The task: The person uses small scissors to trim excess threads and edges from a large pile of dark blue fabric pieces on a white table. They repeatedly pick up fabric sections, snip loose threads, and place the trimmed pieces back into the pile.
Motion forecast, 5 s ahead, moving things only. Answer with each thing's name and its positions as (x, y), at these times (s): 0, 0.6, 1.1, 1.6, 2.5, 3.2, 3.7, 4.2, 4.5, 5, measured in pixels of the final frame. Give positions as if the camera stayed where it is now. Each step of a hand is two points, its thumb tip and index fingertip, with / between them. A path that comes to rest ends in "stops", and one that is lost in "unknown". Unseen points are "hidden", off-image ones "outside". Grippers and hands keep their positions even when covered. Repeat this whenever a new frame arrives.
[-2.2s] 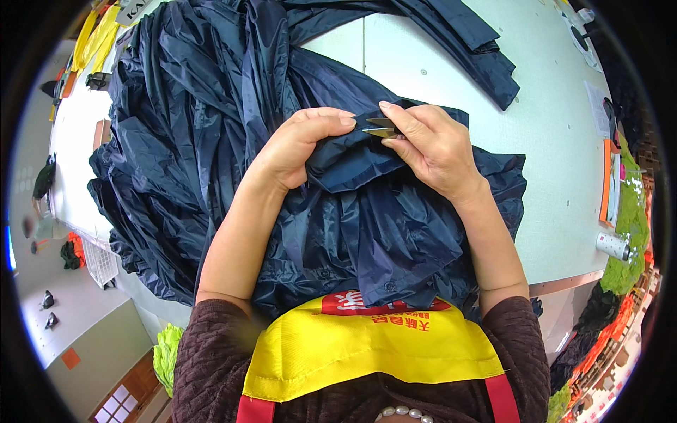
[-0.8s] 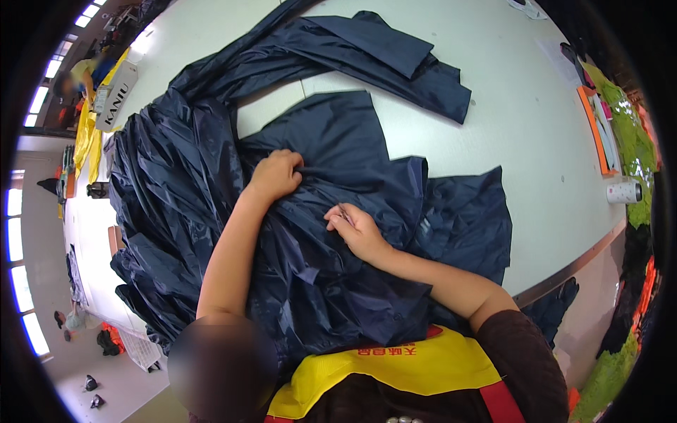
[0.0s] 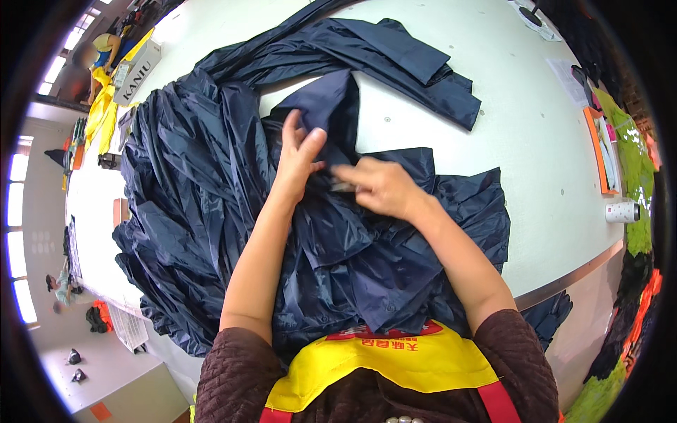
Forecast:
small thread scissors: (345, 186) (323, 185) (357, 175) (375, 164) (339, 195) (354, 184) (342, 180) (354, 193) (344, 188) (346, 272)
dark blue fabric piece: (326, 116) (268, 176) (276, 187) (298, 210) (278, 219) (278, 221) (278, 222) (286, 219) (282, 224) (294, 210)
left hand: (324, 136)/(303, 120) (272, 187)/(272, 171) (263, 207)/(233, 183) (307, 179)/(315, 181) (309, 177)/(320, 180) (307, 176)/(320, 177) (309, 177)/(322, 179) (309, 178)/(322, 178) (314, 176)/(326, 179) (311, 172)/(324, 173)
right hand: (358, 189)/(341, 171) (314, 203)/(322, 176) (355, 180)/(346, 171) (358, 177)/(359, 176) (338, 184)/(338, 178) (351, 194)/(363, 179) (342, 192)/(349, 174) (343, 210)/(349, 184) (344, 187)/(338, 174) (348, 257)/(339, 256)

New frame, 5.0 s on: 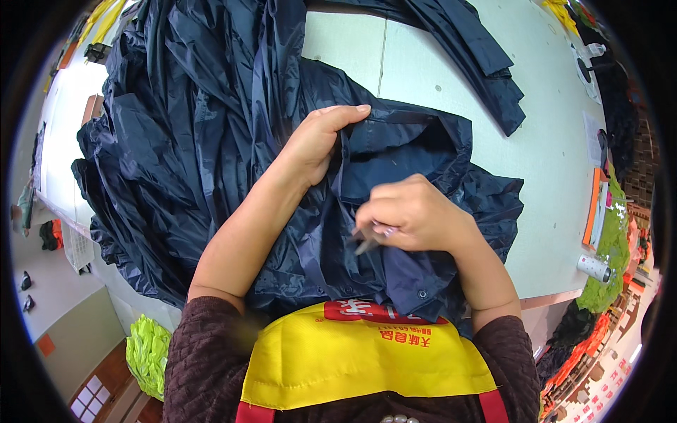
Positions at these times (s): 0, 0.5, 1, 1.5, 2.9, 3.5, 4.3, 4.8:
small thread scissors: (374, 237) (406, 124) (386, 182) (411, 121) (396, 125) (402, 168) (425, 174) (437, 168)
dark blue fabric piece: (386, 148) (372, 156) (379, 141) (376, 156) (373, 157) (378, 153) (380, 147) (378, 164)
left hand: (361, 107)/(374, 114) (368, 113)/(378, 121) (361, 107)/(374, 118) (358, 106)/(373, 116) (360, 108)/(373, 119) (362, 108)/(376, 120) (368, 119)/(376, 124) (347, 185)/(358, 179)
right hand: (379, 221)/(373, 217) (390, 135)/(400, 124) (382, 186)/(391, 166) (406, 134)/(422, 117) (393, 139)/(409, 126) (399, 179)/(411, 163) (398, 178)/(413, 159) (424, 173)/(430, 157)

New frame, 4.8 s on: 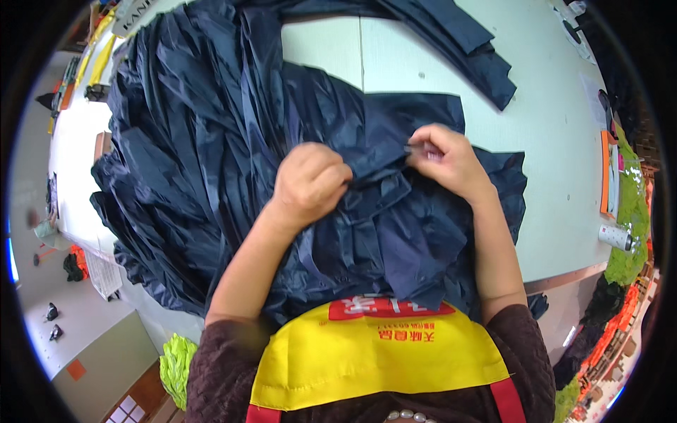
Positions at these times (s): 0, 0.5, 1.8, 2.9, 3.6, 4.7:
small thread scissors: (425, 152) (357, 139) hidden (482, 137) (478, 136) hidden
dark blue fabric piece: (370, 159) (325, 177) (325, 177) hidden hidden hidden
dark blue fabric piece: (488, 76) (488, 76) (401, 107) (416, 116) (431, 123) (386, 137)
left hand: (339, 183)/(345, 175) (369, 128)/(360, 124) (366, 86)/(373, 72) (374, 167)/(356, 160) (427, 159)/(416, 134) (385, 108)/(395, 112)
right hand: (413, 159)/(416, 143) (346, 133)/(332, 130) (418, 116)/(398, 99) (474, 120)/(458, 109) (471, 120)/(453, 106) (413, 131)/(422, 109)

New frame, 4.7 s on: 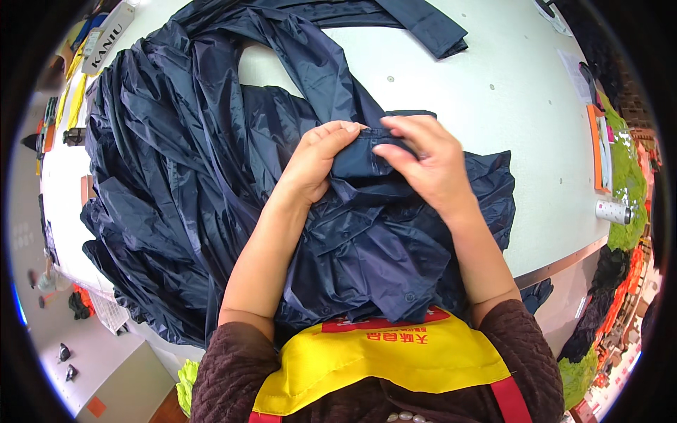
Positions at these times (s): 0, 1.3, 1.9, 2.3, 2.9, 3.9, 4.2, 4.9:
small thread scissors: hidden (368, 107) (462, 158) (482, 135) (431, 196) (429, 181) (424, 179) (439, 164)
dark blue fabric piece: (362, 154) (340, 171) (388, 185) (396, 182) (379, 195) (390, 193) (386, 194) (387, 200)
left hand: (355, 128)/(366, 130) (393, 230)/(383, 228) (380, 163)/(394, 168) (383, 158)/(398, 164) (382, 156)/(396, 159) (387, 160)/(407, 150) stops
right hand: (387, 150)/(394, 124) (351, 105)/(341, 106) (426, 196)/(419, 155) (440, 135)/(441, 133) (416, 211)/(426, 202) (433, 201)/(437, 160) (428, 197)/(431, 160) (427, 161)/(429, 142)

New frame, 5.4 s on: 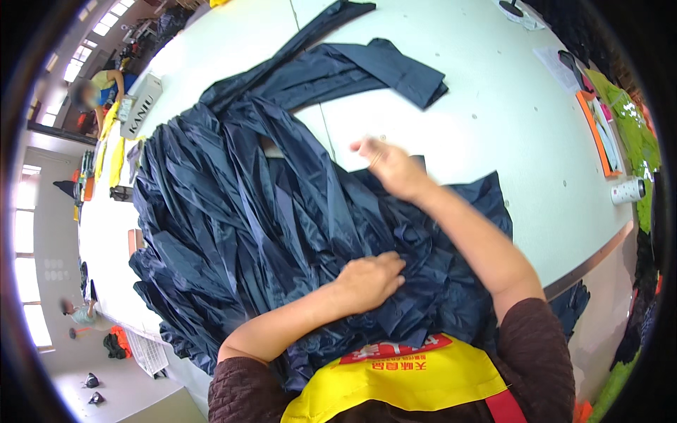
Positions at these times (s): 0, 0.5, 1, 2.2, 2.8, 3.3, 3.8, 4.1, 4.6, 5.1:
small thread scissors: (374, 153) (362, 215) (363, 212) (432, 153) (381, 204) (391, 167) (396, 167) (405, 161) (378, 176) (386, 199)
dark blue fabric piece: (365, 235) (335, 253) (335, 253) hidden hidden hidden hidden hidden hidden hidden
dark blue fabric piece: (333, 81) (346, 76) (384, 132) (380, 153) (348, 187) (342, 209) (354, 209) (359, 208) (360, 213) (345, 224)
dark blue fabric piece: (410, 79) (410, 79) (410, 79) (410, 79) (410, 79) (410, 79) (410, 79) (410, 79) (410, 79) (420, 97)
left hand: (399, 282)/(400, 263) (346, 94)/(345, 86) (342, 137)/(342, 134) (404, 206)/(379, 168) (326, 189)/(329, 171) (299, 194)/(312, 197) (316, 195)/(326, 177) (313, 193)/(327, 177) (376, 259)/(376, 248) (396, 121)/(409, 98)
right hand: (366, 144)/(353, 148) (349, 214)/(339, 207) (356, 204)/(347, 202) (401, 160)/(413, 172) (355, 215)/(357, 172) (365, 187)/(366, 189) (374, 188)/(366, 185) (378, 182)/(371, 178) (364, 175)/(362, 181) (372, 194)/(360, 200)

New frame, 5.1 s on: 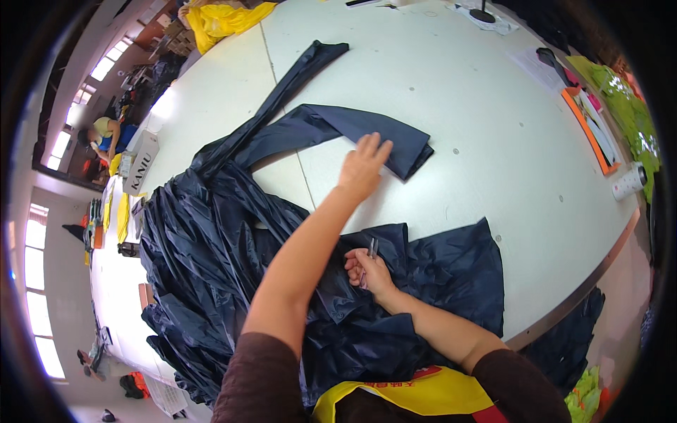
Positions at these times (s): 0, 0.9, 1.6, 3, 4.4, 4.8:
small thread scissors: (371, 254) (402, 210) (396, 240) (369, 278) (348, 284) (341, 282)
dark blue fabric piece: (394, 143) (325, 236) (333, 267) (323, 303) (331, 297) (334, 296)
left hand: (372, 172)/(382, 146) (319, 276)/(311, 274) (333, 302)/(326, 288) (281, 278)/(297, 279) (309, 285)/(320, 262) (311, 280)/(324, 260)
right hand: (356, 252)/(345, 258) (376, 220)/(371, 207) (366, 239)/(350, 235) (336, 278)/(333, 257) (362, 294)/(347, 272) (360, 289)/(341, 269)

